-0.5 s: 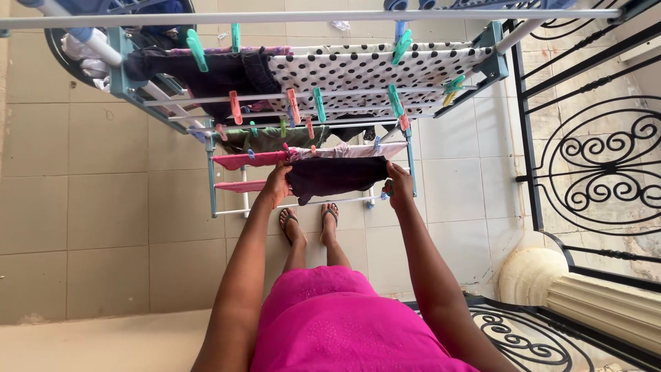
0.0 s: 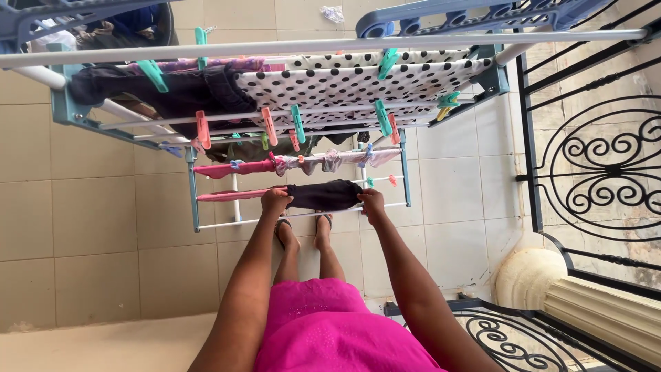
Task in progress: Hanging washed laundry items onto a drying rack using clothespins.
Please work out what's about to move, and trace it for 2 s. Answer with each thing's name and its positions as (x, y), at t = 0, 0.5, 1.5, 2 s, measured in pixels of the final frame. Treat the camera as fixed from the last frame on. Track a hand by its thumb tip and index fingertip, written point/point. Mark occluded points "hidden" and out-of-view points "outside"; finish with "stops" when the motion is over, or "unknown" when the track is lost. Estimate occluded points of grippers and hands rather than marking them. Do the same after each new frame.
green clothespin: (370, 183) (370, 183) (386, 179) (361, 202)
right hand: (358, 194)/(359, 192) (366, 183)/(371, 176) (376, 177)/(381, 174) (359, 189)/(360, 183)

